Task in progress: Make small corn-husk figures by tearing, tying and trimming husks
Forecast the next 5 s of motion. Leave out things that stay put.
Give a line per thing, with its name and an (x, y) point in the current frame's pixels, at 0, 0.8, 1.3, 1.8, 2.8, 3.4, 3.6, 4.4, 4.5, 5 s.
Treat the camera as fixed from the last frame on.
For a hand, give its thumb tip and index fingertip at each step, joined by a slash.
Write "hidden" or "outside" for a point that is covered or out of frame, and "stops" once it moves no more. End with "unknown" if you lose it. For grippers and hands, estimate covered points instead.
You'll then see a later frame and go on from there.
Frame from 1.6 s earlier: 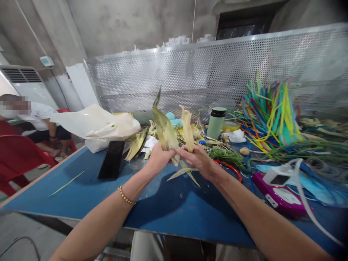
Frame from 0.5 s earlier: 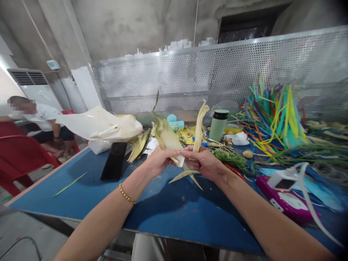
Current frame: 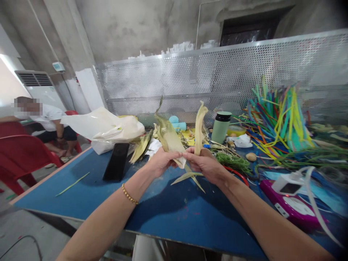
wide greenish corn husk: (170, 138) (174, 140) (175, 143) (164, 143) (149, 144) stops
pale yellow corn husk: (200, 130) (194, 133) (199, 131) (184, 140) (180, 147) (176, 139) (179, 141) (185, 141) (184, 140) (183, 144)
left hand: (184, 155)/(182, 154) (185, 151)/(186, 156) (179, 146)/(177, 146) unknown
right hand: (183, 154)/(188, 159) (182, 161)/(186, 163) (183, 154)/(190, 156) (180, 152)/(181, 157) (183, 154)/(185, 160) (178, 158)/(184, 158) (181, 154)/(187, 161) (185, 150)/(189, 153) (187, 150)/(190, 153) (189, 148)/(190, 150)

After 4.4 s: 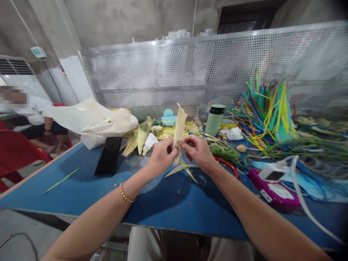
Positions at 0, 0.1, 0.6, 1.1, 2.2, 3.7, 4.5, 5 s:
pale yellow corn husk: (179, 133) (178, 132) (177, 136) (165, 135) (164, 134) (169, 135) (151, 119) (155, 123)
left hand: (175, 148)/(170, 152) (176, 148)/(171, 152) (184, 150)/(182, 152) (176, 145)/(173, 147) (177, 148)/(175, 151) (175, 152)/(177, 152) (157, 132)/(155, 136) (159, 134)/(157, 135)
right hand: (178, 142)/(183, 145) (181, 142)/(184, 145) (183, 140)/(184, 142) (172, 152)/(179, 155) (176, 150)/(178, 153) (177, 150)/(177, 152) (193, 140)/(195, 145) (192, 140)/(194, 144)

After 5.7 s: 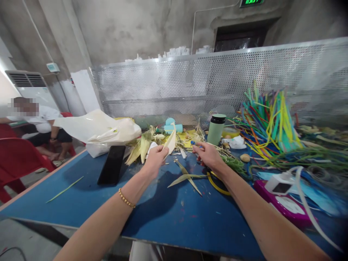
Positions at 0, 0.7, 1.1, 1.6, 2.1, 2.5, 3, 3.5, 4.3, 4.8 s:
pale yellow corn husk: (171, 141) (175, 145) (173, 144) (168, 145) (170, 145) (173, 144) (171, 145) (170, 149) (171, 149) (178, 142)
left hand: (171, 149)/(168, 154) (181, 156)/(177, 158) (180, 156)/(177, 160) (181, 158)/(179, 162) (177, 161)/(178, 163) (177, 163)/(179, 165) (177, 164)/(177, 168) (178, 167)/(177, 168) (179, 167)/(177, 168) (180, 153)/(176, 161)
right hand: (192, 147)/(192, 146) (180, 157)/(184, 164) (181, 161)/(185, 166) (181, 158)/(184, 162) (182, 165)/(182, 167) (179, 165)/(180, 168) (182, 165)/(183, 168) (179, 168)/(182, 170) (178, 162)/(176, 161) (181, 154)/(186, 163)

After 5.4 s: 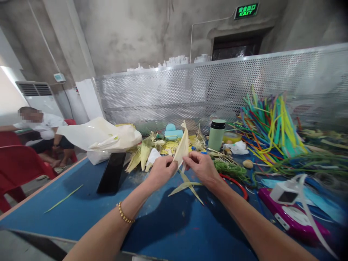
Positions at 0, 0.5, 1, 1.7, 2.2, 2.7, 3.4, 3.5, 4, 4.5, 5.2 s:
pale yellow corn husk: (182, 147) (178, 150) (151, 133) (170, 147) (172, 148) (176, 151) (178, 152) (178, 152) (178, 146) (182, 148) (142, 136)
thin husk sliver: hidden (191, 166) (209, 153) (192, 165) (194, 160) hidden hidden hidden hidden hidden hidden
left hand: (177, 162)/(171, 171) (171, 160)/(165, 166) (149, 144)/(145, 150) (176, 157)/(170, 162) (174, 162)/(171, 161) (180, 165)/(176, 166) (178, 166)/(177, 169) (178, 168)/(176, 170) (182, 166)/(180, 169) (177, 158)/(177, 170) (148, 143)/(152, 145)
right hand: (183, 157)/(186, 164) (191, 155)/(192, 163) (209, 151)/(211, 155) (190, 158)/(194, 165) (193, 157)/(197, 161) (178, 164)/(182, 171) (183, 168)/(186, 171) (182, 168)/(187, 171) (184, 166)/(186, 169) (183, 165)/(184, 170) (200, 158)/(202, 163)

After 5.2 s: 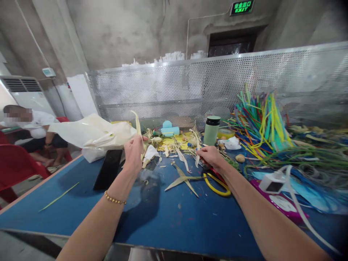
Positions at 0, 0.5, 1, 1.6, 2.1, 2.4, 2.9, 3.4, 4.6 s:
pale yellow corn husk: (139, 132) (166, 154) (176, 153) (176, 151) (173, 152) (173, 151) (177, 155) (123, 135) (177, 142)
pale torn husk strip: (198, 151) (187, 172) (190, 185) stops
pale torn husk strip: hidden hidden hidden hidden hidden hidden hidden (195, 141) (179, 152)
left hand: (144, 139)/(149, 141) (168, 159)/(169, 157) (179, 159)/(174, 164) (177, 163)/(173, 166) (175, 165)/(173, 168) (178, 162)/(173, 166) (181, 163)/(178, 168) (131, 147)/(126, 158) (177, 157)/(176, 162)
right hand: (196, 153)/(198, 158) (184, 157)/(191, 165) (179, 159)/(183, 166) (180, 163)/(184, 166) (179, 166)/(182, 167) (179, 163)/(181, 165) (183, 155)/(182, 158) (199, 151)/(199, 155) (184, 164)/(186, 169)

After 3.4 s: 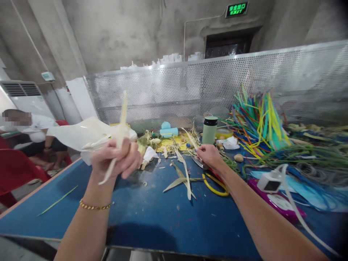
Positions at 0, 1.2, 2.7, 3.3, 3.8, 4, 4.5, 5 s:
pale yellow corn husk: (120, 138) (175, 143) (171, 158) (175, 165) (167, 158) (158, 167) (157, 177) (157, 174)
narrow greenish husk strip: (182, 178) (182, 178) (182, 178) (182, 178) (182, 178) (182, 178) (180, 181) (179, 154)
pale torn husk strip: (193, 141) (178, 153) (187, 185) (186, 187) (189, 182) (188, 186) stops
left hand: (128, 150)/(123, 161) (175, 158)/(174, 163) (172, 156)/(172, 156) (173, 151)/(179, 154) (160, 143)/(164, 146) (156, 140)/(158, 143) (164, 146)/(165, 148) (164, 146)/(164, 148)
right hand: (197, 151)/(197, 156) (182, 165)/(184, 169) (174, 163)/(173, 166) (172, 158)/(169, 158) (188, 149)/(185, 150) (191, 155)/(191, 159) (184, 172)/(175, 175) (180, 155)/(179, 157)

